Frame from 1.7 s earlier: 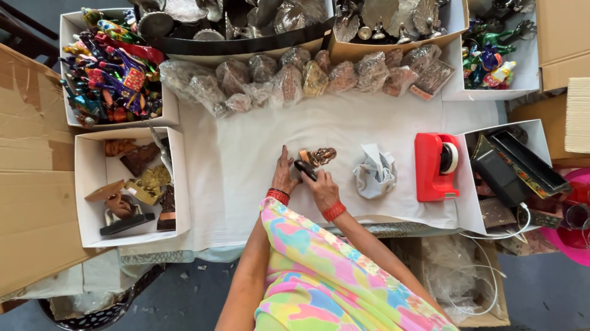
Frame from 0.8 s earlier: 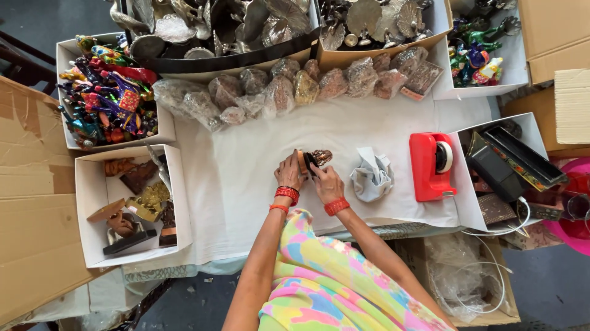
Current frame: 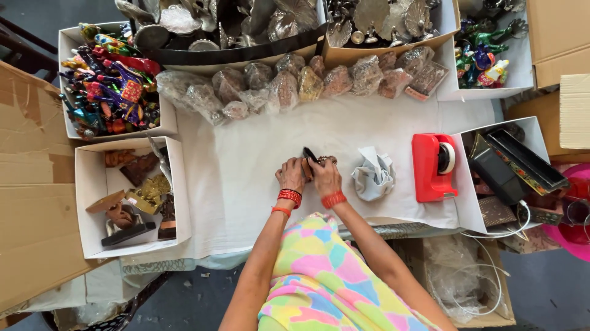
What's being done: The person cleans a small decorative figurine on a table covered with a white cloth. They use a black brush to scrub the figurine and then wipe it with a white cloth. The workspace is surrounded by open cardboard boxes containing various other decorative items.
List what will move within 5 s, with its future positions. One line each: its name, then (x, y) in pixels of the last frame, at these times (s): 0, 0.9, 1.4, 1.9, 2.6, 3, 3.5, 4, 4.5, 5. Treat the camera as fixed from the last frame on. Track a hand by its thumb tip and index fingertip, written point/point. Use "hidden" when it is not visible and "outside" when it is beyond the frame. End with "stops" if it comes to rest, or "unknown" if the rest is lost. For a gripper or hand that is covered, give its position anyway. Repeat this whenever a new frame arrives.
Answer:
black brush: (310, 155) (307, 151) (308, 153) (319, 176) (317, 173) (307, 152) (313, 142) (319, 164) (321, 168) (315, 144)
right hand: (318, 170)/(310, 158) (313, 164)/(307, 152) (316, 167)/(310, 154) (323, 192)/(319, 179) (326, 192)/(316, 179) (316, 168)/(304, 153) (320, 158)/(311, 143) (329, 180)/(316, 164) (331, 185)/(318, 170) (324, 160)/(314, 144)

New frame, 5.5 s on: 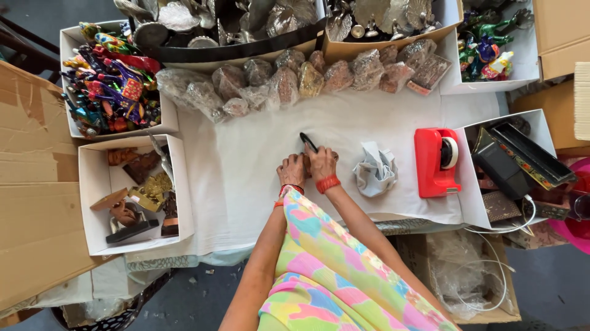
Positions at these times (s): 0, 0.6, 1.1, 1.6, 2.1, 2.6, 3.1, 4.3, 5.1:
black brush: (308, 142) (318, 149) (327, 171) (323, 148) (318, 140) (328, 152) (333, 166) (333, 144) (337, 157)
right hand: (314, 156)/(305, 142) (326, 164)/(316, 150) (337, 187)/(324, 169) (334, 166)/(321, 150) (328, 153)/(318, 140) (341, 170)/(327, 152) (344, 183)/(331, 167) (342, 162)/(332, 145) (344, 177)/(335, 158)

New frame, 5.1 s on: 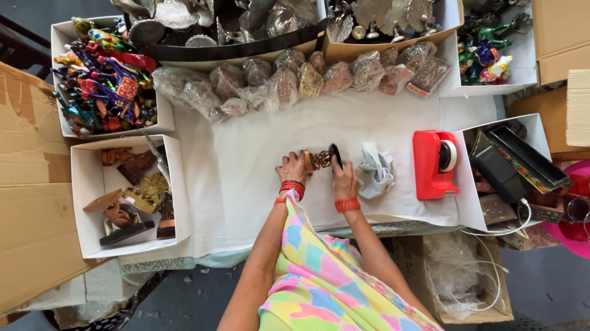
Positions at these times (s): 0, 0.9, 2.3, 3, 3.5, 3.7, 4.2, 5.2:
black brush: (336, 154) (325, 154) (318, 161) (317, 165) (314, 158) (316, 168) (316, 149) (323, 170)
right hand: (342, 174)/(333, 155) (332, 171)/(323, 155) (327, 178)/(316, 163) (326, 181)/(315, 167) (322, 175)/(312, 159) (328, 187)/(316, 171) (323, 165)/(314, 149) (334, 186)/(321, 172)

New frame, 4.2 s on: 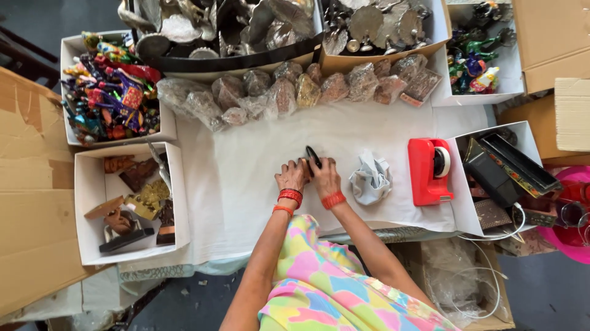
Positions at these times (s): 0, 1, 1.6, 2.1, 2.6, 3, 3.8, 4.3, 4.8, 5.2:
black brush: (313, 156) (321, 177) (322, 161) (320, 133) (327, 152) (327, 149) (326, 159) (326, 133) (331, 142) (329, 154)
right hand: (321, 171)/(312, 156) (332, 192)/(319, 178) (332, 179)/(319, 162) (328, 146)/(320, 132) (339, 169)/(327, 152) (335, 166)/(326, 149) (335, 175)/(324, 160) (332, 147)/(326, 133) (339, 159)/(332, 143) (335, 171)/(328, 156)

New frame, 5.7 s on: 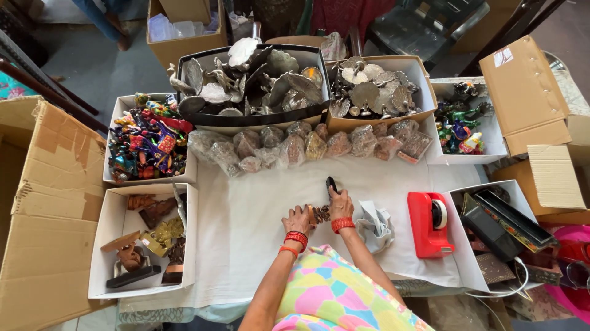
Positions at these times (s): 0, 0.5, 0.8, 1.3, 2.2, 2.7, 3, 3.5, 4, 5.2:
black brush: (332, 186) (323, 196) (321, 197) (320, 189) (317, 191) (319, 201) (315, 195) (315, 193) (323, 219) (316, 202)
right hand: (334, 202)/(331, 186) (329, 211)/(322, 196) (327, 212)/(321, 198) (326, 203)/(320, 187) (319, 205)/(316, 192) (324, 214)/(317, 201) (319, 209)/(315, 196) (319, 206)/(314, 193) (330, 234)/(323, 219) (321, 217)/(314, 203)

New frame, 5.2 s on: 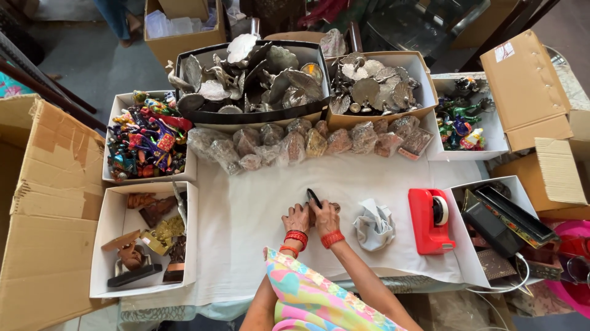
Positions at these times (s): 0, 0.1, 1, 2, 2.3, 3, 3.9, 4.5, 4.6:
black brush: (313, 198) (319, 208) (322, 217) (323, 194) (324, 196) (317, 197) (320, 219) (314, 205) (320, 218)
right hand: (319, 212)/(311, 198) (327, 225)/(316, 209) (333, 233)/(321, 217) (332, 209)/(321, 194) (330, 212)/(322, 196) (325, 212)/(316, 197) (326, 233)/(318, 220) (320, 220)/(312, 205) (328, 236)/(317, 219)

